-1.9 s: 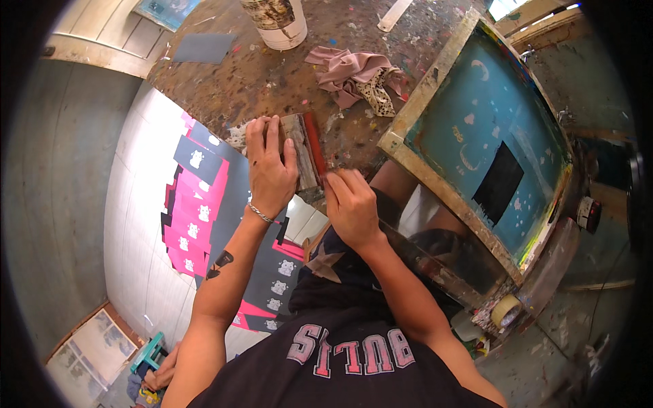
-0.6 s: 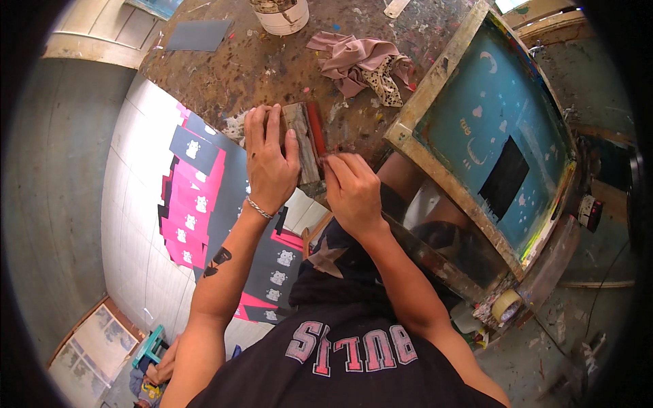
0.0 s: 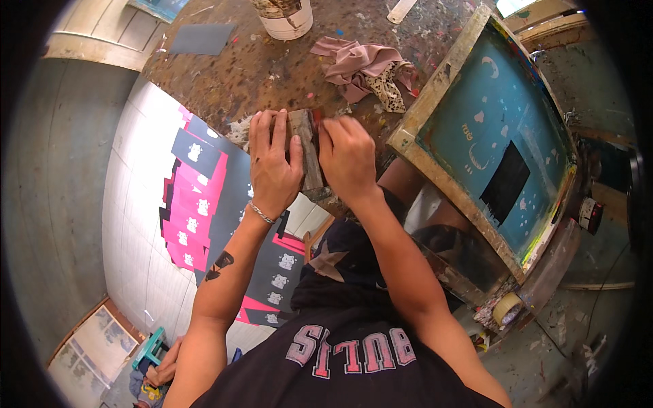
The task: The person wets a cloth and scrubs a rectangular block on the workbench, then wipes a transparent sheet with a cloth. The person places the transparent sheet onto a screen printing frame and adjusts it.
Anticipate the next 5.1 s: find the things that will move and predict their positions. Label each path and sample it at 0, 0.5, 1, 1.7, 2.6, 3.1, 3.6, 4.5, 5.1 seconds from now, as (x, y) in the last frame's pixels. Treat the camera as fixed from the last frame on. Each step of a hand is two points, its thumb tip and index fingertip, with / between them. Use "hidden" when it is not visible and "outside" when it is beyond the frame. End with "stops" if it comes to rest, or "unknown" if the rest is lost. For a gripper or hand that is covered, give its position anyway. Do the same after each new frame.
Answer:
wooden squeegee with red blade: (305, 149) (313, 146) (314, 145) (311, 141) (303, 135) (297, 147) (265, 139) (307, 163) (297, 153)
pink and leopard-print rag bundle: (367, 71) (356, 67) (343, 61) (334, 176) (330, 136) (388, 247) (390, 201) (328, 139) (410, 231)
left hand: (294, 139)/(282, 112) (298, 136)/(283, 110) (301, 135)/(287, 108) (301, 136)/(285, 110) (296, 134)/(281, 110) (303, 186)/(279, 127) (232, 137)/(232, 116) (294, 135)/(282, 118) (288, 160)/(260, 126)
right hand: (325, 131)/(325, 130) (379, 50)/(375, 43) (354, 72)/(347, 56) (331, 195)/(326, 180) (316, 150)/(326, 143) (393, 218)/(384, 211) (381, 212)/(398, 199) (327, 149)/(327, 134) (408, 234)/(411, 223)

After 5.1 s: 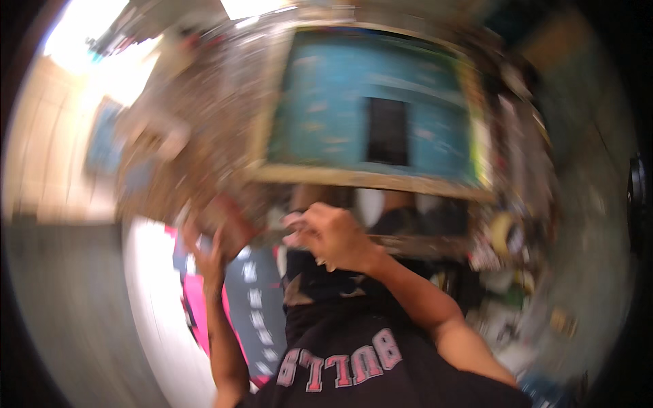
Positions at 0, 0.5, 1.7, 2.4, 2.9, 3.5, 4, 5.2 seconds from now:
wooden squeegee with red blade: (225, 224) (197, 219) (423, 92) (427, 128) (433, 169) (423, 175) (426, 176) (549, 236)
pink and leopard-print rag bundle: (303, 231) (402, 239) (442, 244) (466, 252) (567, 266) (542, 236) (533, 234) hidden
wooden screen printing frame with blue mesh: (372, 107) (372, 107) (372, 107) (372, 107) (372, 107) (372, 107) (372, 107) (392, 70)
left hand: (218, 231)/(193, 218) (189, 244)/(183, 233) (413, 88)/(412, 74) (411, 136)/(411, 113) (413, 173)/(423, 156) (387, 193)/(404, 156) (385, 197)/(401, 162) (360, 125)/(363, 72)
right hand: (299, 233)/(300, 224) (400, 250)/(407, 238) (445, 245)/(446, 238) (467, 245)/(466, 240) (577, 264)/(577, 257) (540, 228)/(544, 230) (525, 241)/(535, 225) (550, 266)/(555, 240)

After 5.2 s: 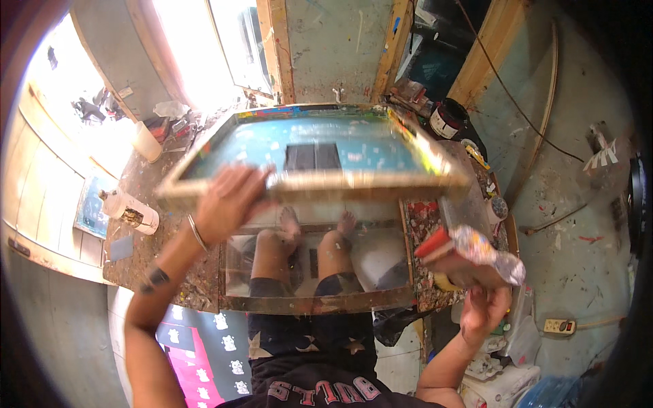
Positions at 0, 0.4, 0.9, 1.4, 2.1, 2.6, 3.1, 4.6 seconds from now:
wooden squeegee with red blade: (467, 261) (359, 271) (424, 243) (359, 265) (355, 268) (167, 271) (160, 277) (160, 265)
wooden screen printing frame with blue mesh: (314, 151) (327, 49) (305, 46) (307, 50) (311, 58) stops
transparent plastic sheet: (464, 199) (464, 199) (464, 199) (464, 199) (463, 191) (399, 193) (331, 215) (343, 213)
white plastic bottle with stained label: (131, 212) (131, 212) (131, 212) (131, 212) (131, 212) (131, 212) (131, 212) (248, 211)
left hand: (273, 206)/(268, 165) outside outside unknown
right hand: (475, 288)/(479, 262) (374, 284)/(379, 266) (439, 271)/(447, 257) (342, 301)/(343, 284) (476, 225)/(495, 223) (375, 255)/(372, 244) (338, 289)/(336, 280) (405, 270)/(406, 264)

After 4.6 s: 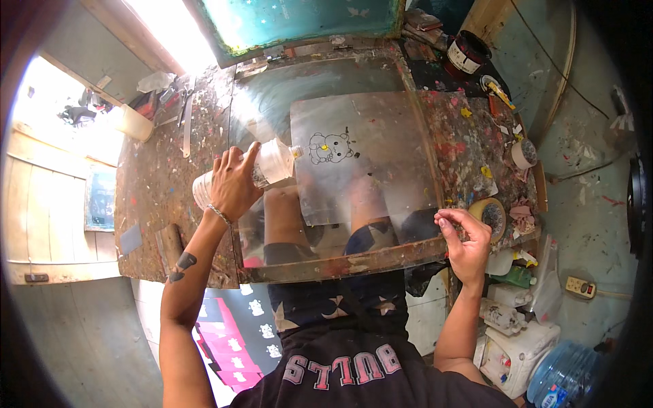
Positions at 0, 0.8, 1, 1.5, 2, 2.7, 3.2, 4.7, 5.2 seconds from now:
small plain pink cloth: hidden hidden (515, 207) (529, 194) (504, 146) (351, 149) (332, 129) (349, 146) (347, 155)
white plastic bottle with stained label: (255, 168) (165, 158) (146, 174) (141, 179) (150, 175) stops
left hand: (261, 186)/(256, 143) (170, 149)/(153, 145) (147, 160)/(136, 159) (151, 178)/(137, 176) (282, 196)/(274, 177) (320, 226)/(313, 194) stops
right hand: (441, 220)/(441, 213) (530, 215)/(537, 207) (519, 214)/(525, 203) (552, 185)/(548, 183) (527, 112)/(522, 107) (359, 160)/(354, 149) (337, 143)/(326, 137) (361, 161)/(350, 160) (361, 152)/(350, 150)

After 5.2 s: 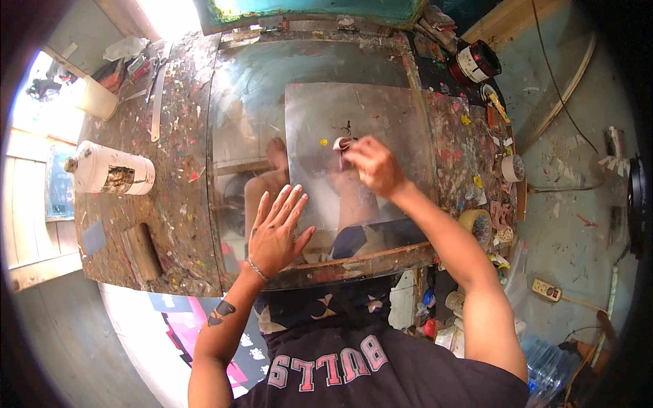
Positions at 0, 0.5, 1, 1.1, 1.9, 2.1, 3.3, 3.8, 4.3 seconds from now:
small plain pink cloth: (344, 151) (351, 111) (355, 156) (365, 176) (481, 180) (471, 175) (405, 134) (413, 109) (412, 126)
transparent plastic sheet: (355, 155) (353, 155) (352, 151) (354, 153) (413, 138) (411, 145) (409, 130) stops
left hand: (310, 229)/(303, 196) (310, 226)/(305, 193) (306, 221)/(298, 186) (307, 217)/(292, 180) (428, 201)/(422, 162) (430, 206)/(420, 169) (436, 217)/(423, 177) stops
right hand: (359, 150)/(348, 147) (359, 133)/(351, 128) (373, 169)/(361, 169) (381, 187)/(369, 187) (488, 183)/(487, 174) (479, 178)/(476, 170) (418, 147)/(409, 145) (419, 130)/(412, 126) (419, 134)/(414, 133)

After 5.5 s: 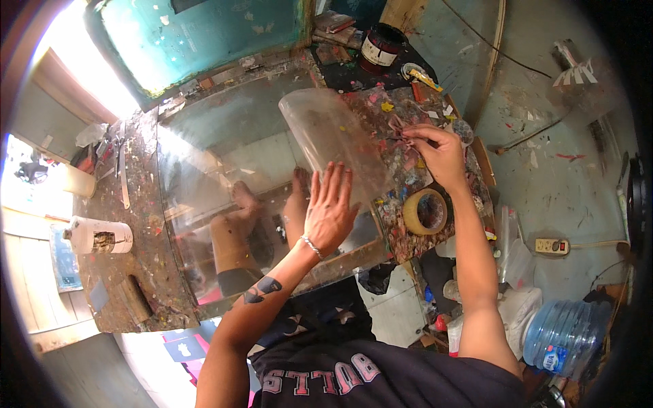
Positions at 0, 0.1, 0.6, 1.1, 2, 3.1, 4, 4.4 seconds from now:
pink and leopard-print rag bundle: (465, 191) (465, 191) (465, 191) (459, 186) (292, 188) (235, 182) (288, 165) (291, 250)
small plain pink cloth: (403, 136) (424, 143) (496, 157) (460, 148) stops
transparent plastic sheet: (335, 148) (332, 152) (291, 171) (287, 171) (280, 176) (278, 180) (275, 180) (274, 171)
left hand: (355, 207)/(347, 167) (335, 205)/(317, 167) (224, 225)/(223, 210) (216, 221)/(221, 213) (251, 229)/(231, 194) (251, 232)/(227, 201) (240, 217)/(221, 205) (225, 174)/(229, 192)
right hand: (414, 141)/(406, 133) (432, 147)/(425, 139) (505, 152)/(501, 143) (457, 193)/(462, 188) (301, 189)/(304, 162) (224, 203)/(222, 175) (286, 168)/(282, 153) (299, 261)/(285, 248)

